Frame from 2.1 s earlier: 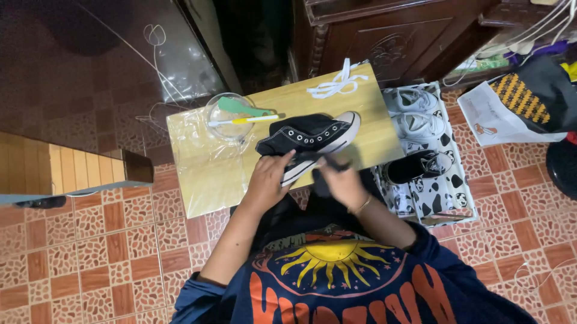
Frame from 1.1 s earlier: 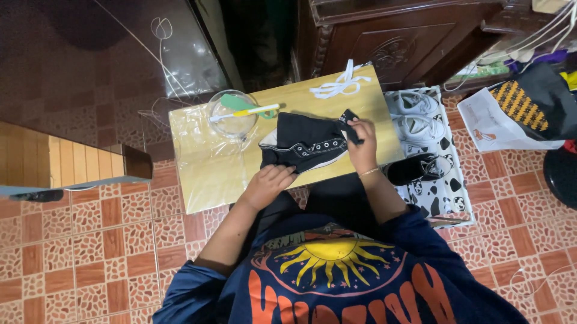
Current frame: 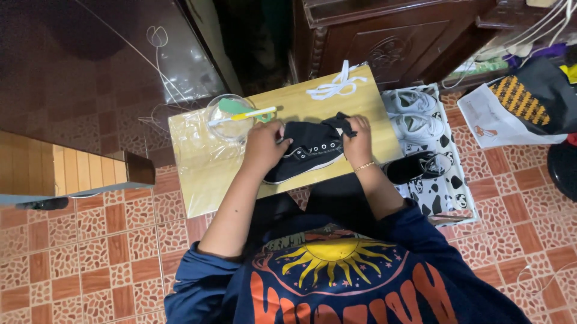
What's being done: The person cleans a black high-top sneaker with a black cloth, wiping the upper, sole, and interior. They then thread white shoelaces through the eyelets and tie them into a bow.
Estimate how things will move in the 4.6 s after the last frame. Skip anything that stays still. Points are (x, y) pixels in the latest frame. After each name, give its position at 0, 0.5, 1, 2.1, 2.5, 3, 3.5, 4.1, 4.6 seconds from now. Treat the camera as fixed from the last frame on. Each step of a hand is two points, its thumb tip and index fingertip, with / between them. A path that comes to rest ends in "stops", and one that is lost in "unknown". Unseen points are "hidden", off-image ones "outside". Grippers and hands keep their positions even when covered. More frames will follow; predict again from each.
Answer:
black high-top sneaker: (308, 150) (312, 149) (307, 149) (305, 155) (310, 154) (314, 153) (320, 142) (325, 141) (325, 160)
black cloth: (341, 124) (342, 121) (369, 122) (361, 136) (368, 131) (368, 123) (286, 152) (284, 155) (363, 148)
left hand: (291, 144)/(281, 138) (293, 134)/(287, 132) (301, 134)/(305, 134) (275, 177)/(258, 150) (278, 170)/(284, 170) (283, 184)/(287, 160) (287, 176)/(275, 156) (293, 176)/(252, 139) (288, 170)/(287, 154)
right hand: (345, 126)/(342, 122) (342, 118)/(345, 118) (376, 112)/(373, 111) (348, 152)/(347, 130) (346, 145)/(367, 115) (362, 130)/(361, 111) (291, 170)/(285, 144) (288, 171)/(278, 152) (356, 141)/(364, 131)

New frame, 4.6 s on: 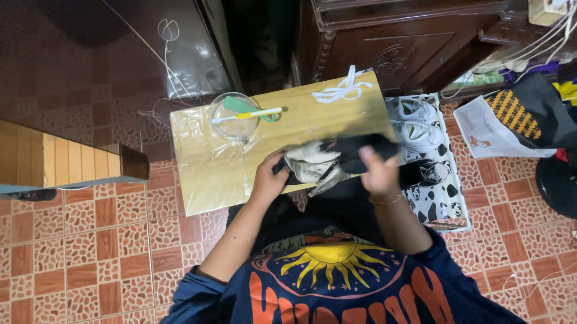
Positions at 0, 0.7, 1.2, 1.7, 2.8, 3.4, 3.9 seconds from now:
black high-top sneaker: (326, 162) (330, 144) (328, 147) (317, 158) (311, 156) stops
black cloth: (365, 151) (312, 162) (325, 174) (372, 127) (354, 135) (352, 118) (325, 123)
left hand: (289, 170)/(289, 155) (282, 151)/(291, 158) (294, 162)/(305, 172) (275, 168)/(310, 177) (267, 169)/(298, 179) stops
right hand: (359, 144)/(367, 134) (316, 165)/(311, 150) (322, 179)/(313, 175) (370, 129)/(369, 112) (356, 135)/(354, 123) (349, 134)/(344, 114) (315, 140)/(310, 125)

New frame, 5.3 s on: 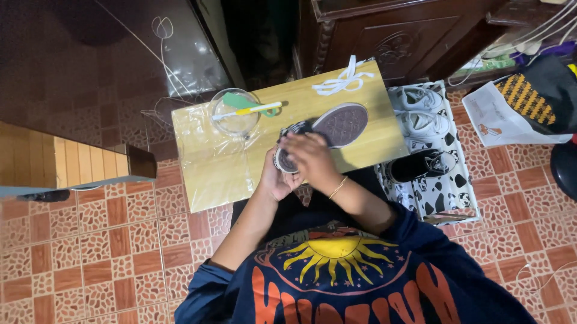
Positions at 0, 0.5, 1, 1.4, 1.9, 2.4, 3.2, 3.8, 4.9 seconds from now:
black high-top sneaker: (323, 135) (320, 141) (321, 140) (314, 149) (309, 149) (309, 154) (308, 156) (313, 148) (309, 144)
black cloth: (298, 132) (300, 154) (311, 150) (352, 161) (325, 135) (338, 152) (341, 141) (345, 157) (333, 167)
left hand: (271, 145)/(293, 155) (279, 145)/(292, 153) (300, 169)/(297, 161) (284, 175)/(285, 158) (285, 161)/(283, 144) (290, 165)/(293, 163) (291, 151)/(292, 143) (293, 141)/(293, 133) (325, 150)/(308, 145)
right hand: (287, 154)/(281, 146) (295, 181)/(284, 176) (308, 179)/(300, 169) (355, 146)/(350, 139) (316, 151)/(314, 138) (319, 149)/(314, 140) (307, 153)/(312, 152) (319, 162)/(314, 151) (321, 165)/(320, 160)

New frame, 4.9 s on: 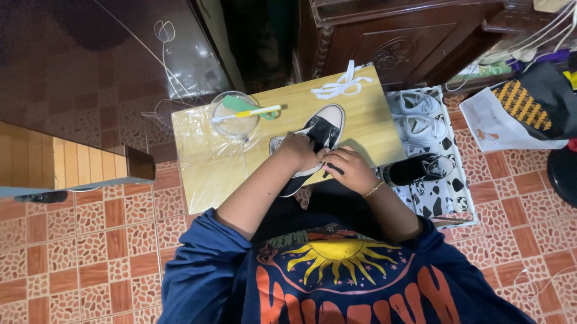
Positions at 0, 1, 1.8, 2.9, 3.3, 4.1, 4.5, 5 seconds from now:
black high-top sneaker: (312, 144) (312, 146) (318, 152) (309, 160) (316, 156) (319, 159) (304, 179) (227, 207)
black cloth: (335, 168) (347, 108) (289, 160) (327, 123) (331, 134) (348, 106) (369, 118) (311, 119)
left hand: (327, 151)/(310, 145) (304, 173)/(295, 141) (285, 168)/(284, 175) (285, 170)/(285, 177) (301, 178)/(295, 155) (290, 189)/(266, 140) (271, 192)/(265, 177) (183, 232)/(177, 228)
right hand: (323, 166)/(323, 161) (342, 108)/(348, 103) (285, 158)/(292, 151) (326, 130)/(332, 124) (330, 125)/(334, 125) (346, 104)/(351, 95) (371, 120)/(383, 107) (311, 134)/(313, 115)

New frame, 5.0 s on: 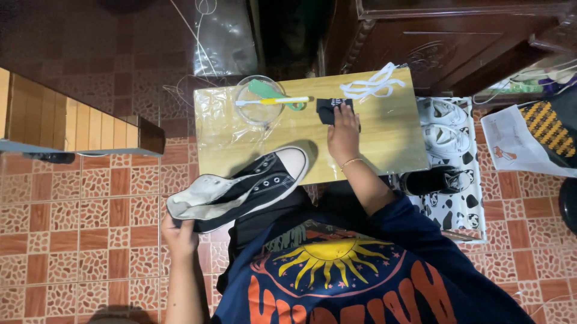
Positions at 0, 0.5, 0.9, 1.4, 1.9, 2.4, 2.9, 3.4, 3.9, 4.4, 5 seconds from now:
black high-top sneaker: (239, 191) (221, 193) (207, 195) (203, 188) (196, 182) (148, 189) (190, 181) (295, 153) (327, 142) (340, 145) (340, 145)
black cloth: (334, 112) (300, 117) (276, 138) (387, 131) (280, 165) (258, 140) (266, 174) (387, 145) (411, 150) (308, 162) (310, 150)
left hand: (193, 211)/(187, 206) (175, 218)/(165, 211) (160, 224)/(147, 216) (153, 216)/(138, 208) (144, 214)/(128, 206) (110, 235)/(93, 228) (144, 216)/(128, 208) (256, 162)/(252, 159) (291, 144)/(285, 137) (305, 173)/(286, 141) (298, 150)/(296, 134)
right hand: (331, 127)/(335, 107) (305, 133)/(301, 114) (281, 156)/(281, 140) (385, 130)/(388, 126) (282, 175)/(281, 168) (269, 157)/(262, 140) (286, 184)/(270, 179) (394, 157)/(389, 145) (412, 173)/(417, 155) (326, 145)/(321, 143) (325, 130)/(315, 125)

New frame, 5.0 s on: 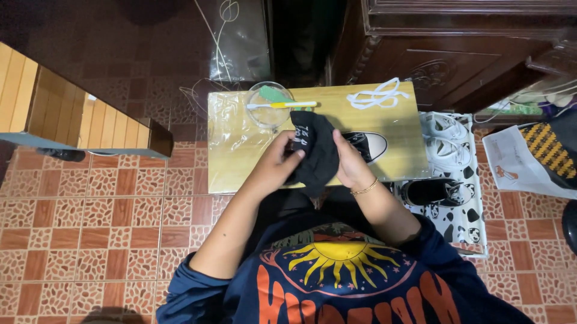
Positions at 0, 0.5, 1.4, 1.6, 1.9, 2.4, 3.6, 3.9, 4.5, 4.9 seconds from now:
black high-top sneaker: (347, 147) (347, 147) (347, 147) (347, 147) (332, 148) (332, 149) (330, 149) (336, 150) (341, 128) (341, 130)
black cloth: (315, 151) (311, 155) (281, 157) (272, 164) (201, 97) (220, 105) (223, 112) stops
white shoelace: (378, 95) (378, 95) (378, 95) (378, 95) (378, 95) (378, 95) (369, 118) (378, 153) (351, 166) (347, 166)
left hand: (303, 151)/(301, 136) (262, 133)/(288, 132) (269, 176)/(267, 156) (255, 172)/(265, 158) (194, 110)/(191, 96) (232, 132)/(233, 109) (298, 157)/(278, 153) (331, 175)/(318, 151) (333, 170)/(343, 146) (330, 168)/(337, 161)
right hand: (330, 135)/(321, 129) (322, 149)/(320, 139) (285, 163)/(283, 155) (276, 170)/(268, 152) (317, 163)/(312, 144) (344, 172)/(338, 157) (368, 132)/(369, 127) (372, 166)/(377, 162) (353, 170)/(350, 165) (366, 159)/(358, 164)

